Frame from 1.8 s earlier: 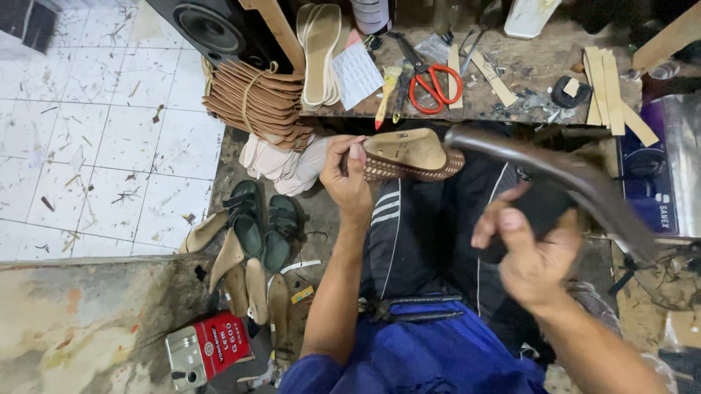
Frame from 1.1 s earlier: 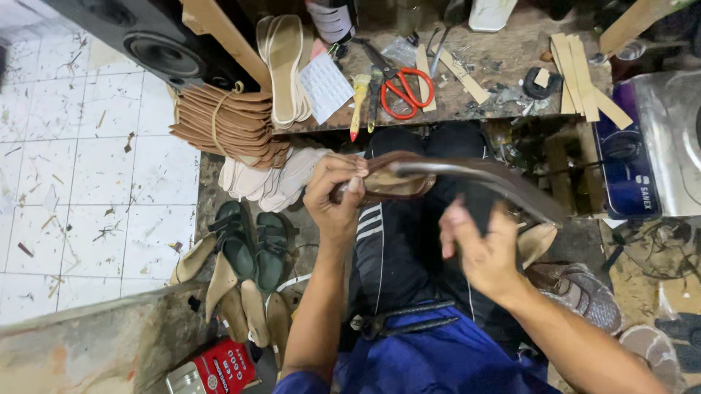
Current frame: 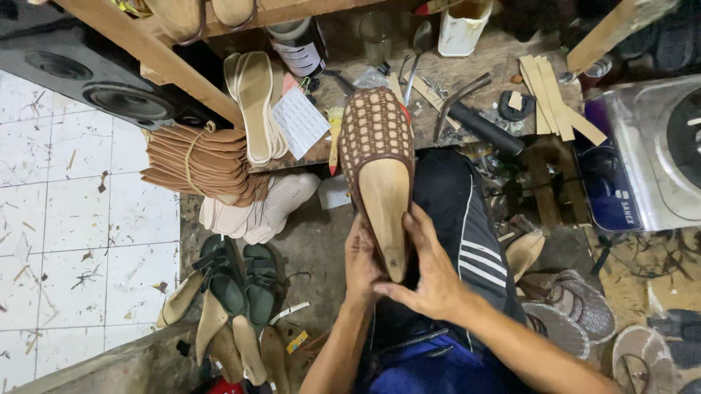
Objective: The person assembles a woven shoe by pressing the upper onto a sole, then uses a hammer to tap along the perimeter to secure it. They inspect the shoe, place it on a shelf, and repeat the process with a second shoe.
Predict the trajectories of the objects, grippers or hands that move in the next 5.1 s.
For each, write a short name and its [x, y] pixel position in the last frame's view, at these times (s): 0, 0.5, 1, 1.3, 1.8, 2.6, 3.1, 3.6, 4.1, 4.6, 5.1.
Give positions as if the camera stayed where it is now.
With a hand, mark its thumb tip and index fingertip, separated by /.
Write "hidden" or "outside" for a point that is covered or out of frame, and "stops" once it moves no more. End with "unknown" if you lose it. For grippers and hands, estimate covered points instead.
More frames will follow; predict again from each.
brown woven shoe on a wooden last: [379, 175] [407, 271] [422, 279] [450, 273] [444, 263] [411, 258] [428, 237] [412, 227] [408, 210] [413, 206] [414, 193]
beige cardboard strip: hidden hidden hidden hidden hidden hidden hidden [553, 112] [433, 187] [398, 212] [413, 198]
left hand: [361, 229]/[373, 203] [350, 206]/[419, 207] [398, 267]/[405, 229] [462, 281]/[449, 253] [416, 242]/[420, 216] [352, 252]/[419, 214] [437, 253]/[426, 211] [371, 244]/[353, 219] [362, 202]/[360, 186] [355, 205]/[356, 191] [368, 198]/[353, 183]
right hand: [392, 281]/[412, 221] [424, 347]/[447, 311] [483, 296]/[435, 286] [466, 288]/[439, 290] [470, 289]/[438, 285] [454, 320]/[456, 279] [561, 104]/[573, 96] [565, 92]/[580, 87] [439, 207]/[442, 178] [408, 227]/[403, 203] [468, 131]/[486, 111]

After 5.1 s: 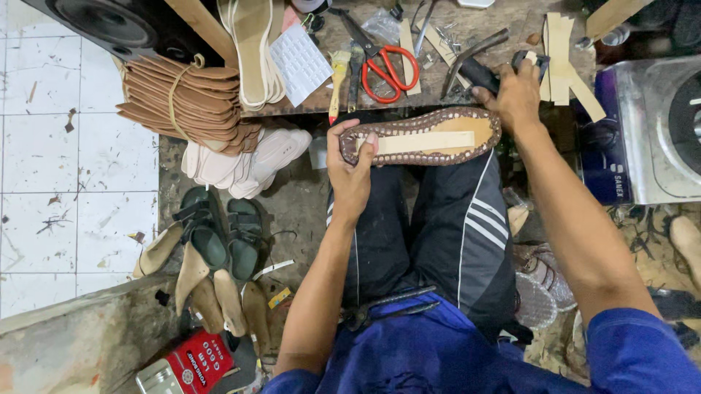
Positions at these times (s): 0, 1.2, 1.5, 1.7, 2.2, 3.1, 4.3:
brown woven shoe on a wooden last: [421, 137] [423, 142] [425, 142] [428, 140] [427, 140] [419, 138] [425, 155]
black-handled cobbler's hammer: [478, 72] [475, 183] [586, 276] [498, 184] [561, 218] [428, 181] [505, 66]
left hand: [373, 139]/[357, 123] [381, 143]/[361, 127] [389, 144]/[361, 126] [390, 144]/[364, 125] [388, 142]/[362, 125] [356, 133]/[354, 117] [435, 172]/[485, 143]
right hand: [476, 84]/[497, 65] [447, 194]/[455, 174] [523, 252]/[530, 223] [467, 198]/[473, 186] [527, 201]/[514, 200] [419, 195]/[427, 177] [506, 83]/[531, 74]

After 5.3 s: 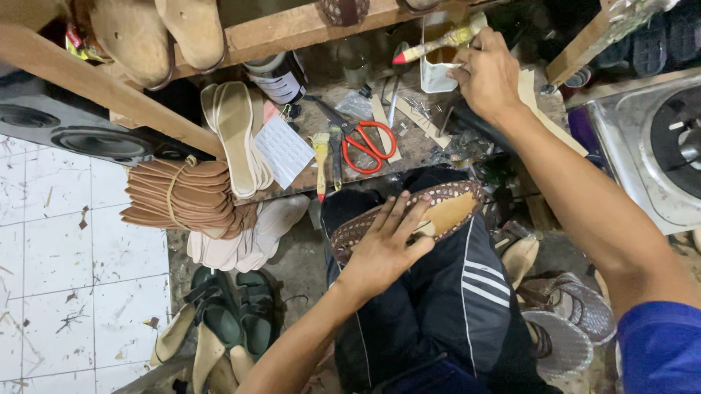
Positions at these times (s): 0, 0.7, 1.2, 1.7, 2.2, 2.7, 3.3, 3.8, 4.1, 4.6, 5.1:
beige cardboard strip: [421, 229] [422, 227] [426, 229] [425, 228] [418, 223] [415, 207] [422, 214] stops
glue brush with red-tipped handle: [438, 45] [453, 33] [522, 47] stops
white plastic glue container: [440, 60] [440, 60] [440, 60] [441, 61] [440, 62] [454, 95] stops
left hand: [418, 247]/[424, 238] [417, 244]/[426, 232] [417, 245]/[427, 231] [420, 245]/[430, 230] [423, 239]/[424, 222] [416, 237]/[416, 209] [422, 239]/[423, 211] [422, 239]/[419, 193] [422, 241]/[416, 191] [421, 238]/[413, 183] [421, 241]/[412, 182]
right hand: [453, 74]/[457, 61] [457, 53]/[456, 31] [507, 40]/[503, 40] [422, 76]/[442, 50] [428, 70]/[444, 59] [496, 221]/[473, 194] [459, 237]/[438, 207] [456, 236]/[430, 216] [462, 235]/[433, 217] [477, 216]/[446, 201] [476, 213]/[455, 195]

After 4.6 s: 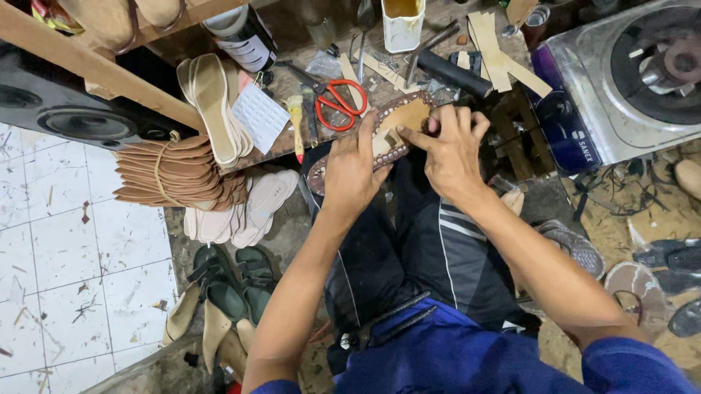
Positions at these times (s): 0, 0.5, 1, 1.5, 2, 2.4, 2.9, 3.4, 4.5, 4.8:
brown woven shoe on a wooden last: [372, 143] [372, 144] [373, 153] [383, 150] [385, 149] [382, 150] [378, 162] [384, 176] [382, 169] [387, 166]
beige cardboard strip: [380, 144] [380, 146] [377, 158] [394, 152] [393, 148] [390, 147] [393, 157] hidden [386, 187] [391, 187]
left hand: [387, 168]/[370, 110] [387, 171]/[369, 109] [386, 180]/[376, 140] [391, 178]/[404, 143] [384, 173]/[418, 133] [379, 176]/[417, 136] [384, 189]/[393, 122] [352, 215]/[324, 186] [352, 208]/[324, 185] [375, 205]/[353, 166]
right hand: [436, 140]/[406, 128] [433, 136]/[413, 121] [506, 118]/[489, 80] [496, 194]/[495, 178] [473, 155]/[495, 118] [492, 178]/[512, 149] [490, 310]/[489, 288] [539, 151]/[559, 125] outside [557, 54]/[565, 22]

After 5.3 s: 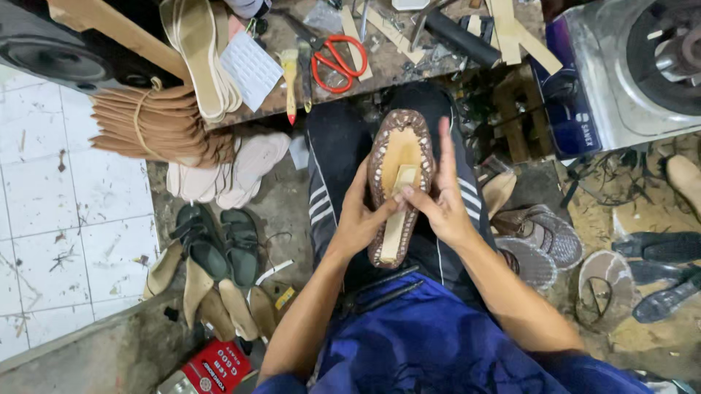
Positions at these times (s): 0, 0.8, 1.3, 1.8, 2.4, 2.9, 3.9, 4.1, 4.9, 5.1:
brown woven shoe on a wooden last: [399, 186] [394, 210] [396, 210] [373, 182] [389, 183] [386, 147] [370, 53] outside outside outside
beige cardboard strip: [396, 213] [394, 238] [395, 240] [382, 208] [390, 222] [379, 177] [354, 79] outside hidden hidden
left hand: [402, 198]/[382, 148] [396, 220]/[366, 176] [397, 223]/[371, 180] [370, 186]/[344, 151] [371, 170]/[357, 143] [327, 168]/[368, 136] [315, 175]/[316, 141] [330, 180]/[328, 158] [320, 178]/[327, 163] [324, 174]/[330, 159]
right hand: [407, 191]/[450, 124] [390, 200]/[417, 148] [393, 202]/[421, 151] [427, 197]/[435, 148] [425, 212]/[393, 208] [398, 233]/[473, 169] [428, 106]/[391, 77] [397, 34]/[365, 4] outside [364, 91]/[377, 34]

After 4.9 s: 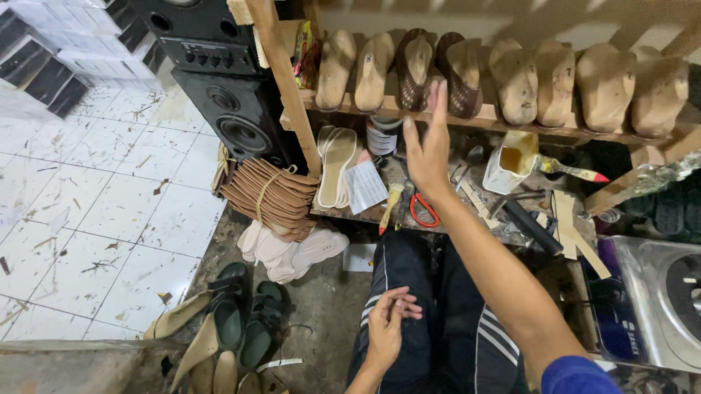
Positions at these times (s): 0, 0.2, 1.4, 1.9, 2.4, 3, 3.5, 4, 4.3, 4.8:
left hand: [399, 301]/[407, 290] [404, 299]/[411, 288] [447, 81]/[421, 52] [437, 126]/[418, 96] [429, 279]/[422, 246] [435, 131]/[417, 101] [441, 72]/[415, 49] [390, 44]/[386, 56] [390, 45]/[380, 57] [390, 52]/[381, 60]
right hand: [410, 123]/[445, 86] [466, 252]/[492, 222] [512, 272]/[514, 254] [484, 266]/[486, 248] [461, 286]/[505, 246] [466, 266]/[512, 237] stops

